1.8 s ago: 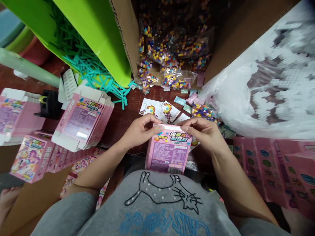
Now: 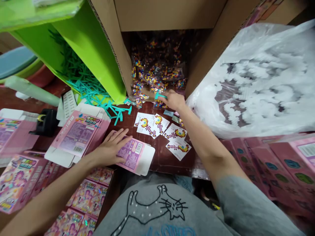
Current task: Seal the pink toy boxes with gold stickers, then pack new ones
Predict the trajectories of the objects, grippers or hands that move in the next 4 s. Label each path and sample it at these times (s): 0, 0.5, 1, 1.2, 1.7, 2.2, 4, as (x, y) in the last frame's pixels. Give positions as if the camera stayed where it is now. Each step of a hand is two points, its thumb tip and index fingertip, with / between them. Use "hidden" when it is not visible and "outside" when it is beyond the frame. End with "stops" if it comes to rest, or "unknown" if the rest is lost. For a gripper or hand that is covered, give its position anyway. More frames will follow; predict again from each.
teal plastic tool: (159, 96) (141, 114) hidden hidden hidden hidden (136, 115)
bag of colorful beads: (160, 103) (163, 104) (174, 118) (168, 123) (209, 152) (227, 137) (130, 156)
pattern card: (144, 123) (144, 123) (146, 124) (162, 118) (199, 149) (225, 141) hidden
white plastic pegboard: hidden hidden hidden hidden (245, 109) (216, 110) hidden
left hand: (122, 156)/(131, 138) (130, 150)/(134, 137) (149, 120)/(147, 119) (160, 118)/(155, 121) (236, 107)/(246, 107) (212, 106)/(238, 93) (138, 186)/(114, 147)
right hand: (157, 97)/(161, 95) (161, 109)/(163, 101) (167, 125)/(170, 119) (166, 127)/(166, 123) (210, 155)/(203, 148) (217, 142)/(218, 137) (140, 114)/(137, 114)

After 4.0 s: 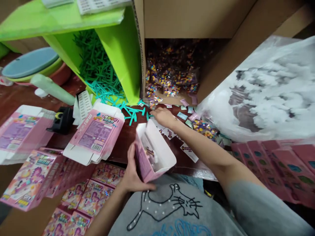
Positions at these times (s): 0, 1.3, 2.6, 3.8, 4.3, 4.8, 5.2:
pink toy box: (153, 154) (178, 148) (178, 164) (180, 174) outside outside outside
pink toy box: (96, 133) (96, 133) (96, 133) (96, 133) (105, 129) (112, 126) (178, 143)
teal plastic tool: (149, 116) (181, 137) hidden hidden hidden hidden hidden
left hand: (158, 185)/(134, 145) (177, 161)/(172, 144) (172, 150)/(168, 137) (178, 168)/(174, 159) unknown
right hand: (155, 115)/(151, 114) (192, 144)/(189, 141) (203, 155)/(206, 144) (202, 170)/(198, 164) unknown

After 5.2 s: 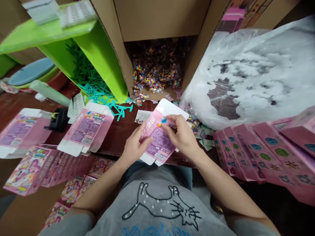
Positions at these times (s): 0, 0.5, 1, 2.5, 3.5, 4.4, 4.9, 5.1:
pink toy box: (160, 134) (162, 145) (163, 148) (135, 148) (136, 143) stops
pattern card: hidden hidden hidden hidden (155, 102) (187, 134) (192, 133) (194, 132)
bag of colorful beads: hidden hidden hidden hidden (160, 91) (193, 133) stops
left hand: (152, 138)/(149, 125) (158, 144)/(152, 122) (155, 124)/(154, 125) (117, 144)/(117, 141) (145, 120)/(141, 107) (243, 79)/(245, 69) (218, 61)/(214, 60) unknown
right hand: (162, 127)/(162, 119) (173, 134)/(172, 123) (175, 127)/(170, 126) (159, 107)/(158, 108) (156, 97)/(158, 97) (195, 136)/(195, 130) unknown

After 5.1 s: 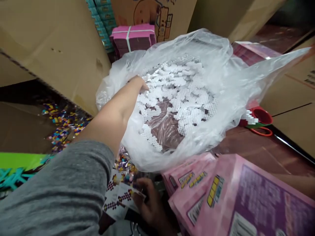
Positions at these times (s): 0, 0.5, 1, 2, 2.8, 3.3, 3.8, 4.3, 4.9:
pink toy box: (62, 235) (62, 235) (62, 235) outside outside outside outside outside outside
pattern card: (129, 196) (118, 207) (80, 207) (95, 218) (92, 231) outside outside outside hidden
bag of colorful beads: (124, 198) (120, 201) (81, 195) (98, 202) (79, 216) outside outside (11, 233) outside
white plastic pegboard: hidden (155, 90) (100, 136) (73, 182) stops
right hand: (135, 195)/(135, 185) (124, 211)/(126, 197) (81, 218)/(99, 193) (90, 215)/(94, 190) outside/(84, 202) outside/(49, 221) outside outside unknown

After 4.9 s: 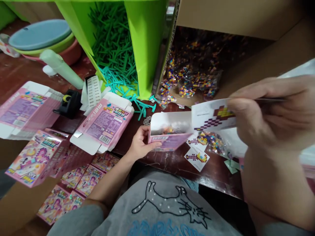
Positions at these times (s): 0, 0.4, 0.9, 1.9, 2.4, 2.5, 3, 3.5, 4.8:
pink toy box: (170, 134) (174, 142) (165, 139) (155, 136) (150, 138) (148, 137) (135, 134) (149, 129) (197, 151)
pattern card: (215, 115) (171, 129) (170, 123) (157, 128) (142, 131) (141, 131) (129, 133) (136, 132) (174, 136)
teal plastic tool: hidden hidden hidden hidden hidden hidden hidden (151, 99) (268, 144)
left hand: (162, 144)/(152, 131) (165, 151)/(157, 135) (159, 149)/(151, 134) (151, 150)/(144, 136) (149, 154)/(142, 138) (146, 156)/(140, 138) (133, 148)/(124, 137) (140, 143)/(133, 140) (173, 160)/(164, 141)
right hand: (226, 94)/(229, 97) (180, 126)/(174, 127) (174, 128)/(172, 118) (166, 127)/(160, 128) unknown

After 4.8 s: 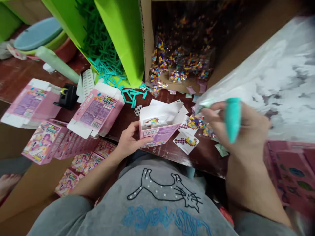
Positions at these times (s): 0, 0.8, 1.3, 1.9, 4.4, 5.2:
pink toy box: (158, 128) (170, 148) (176, 148) (174, 150) hidden hidden
pink toy box: (95, 110) (95, 110) (95, 110) (95, 110) (168, 132) (165, 142)
pattern card: (153, 122) (166, 131) (173, 131) hidden hidden hidden
teal plastic tool: (233, 119) hidden hidden (170, 138) hidden hidden
left hand: (151, 143)/(144, 127) (162, 149)/(158, 127) (163, 138)/(161, 119) (162, 141)/(163, 138) unknown
right hand: (195, 117)/(193, 113) (186, 145)/(185, 134) (192, 146)/(208, 127) (188, 147)/(188, 143) (174, 136)/(173, 119) (181, 133)/(182, 128)

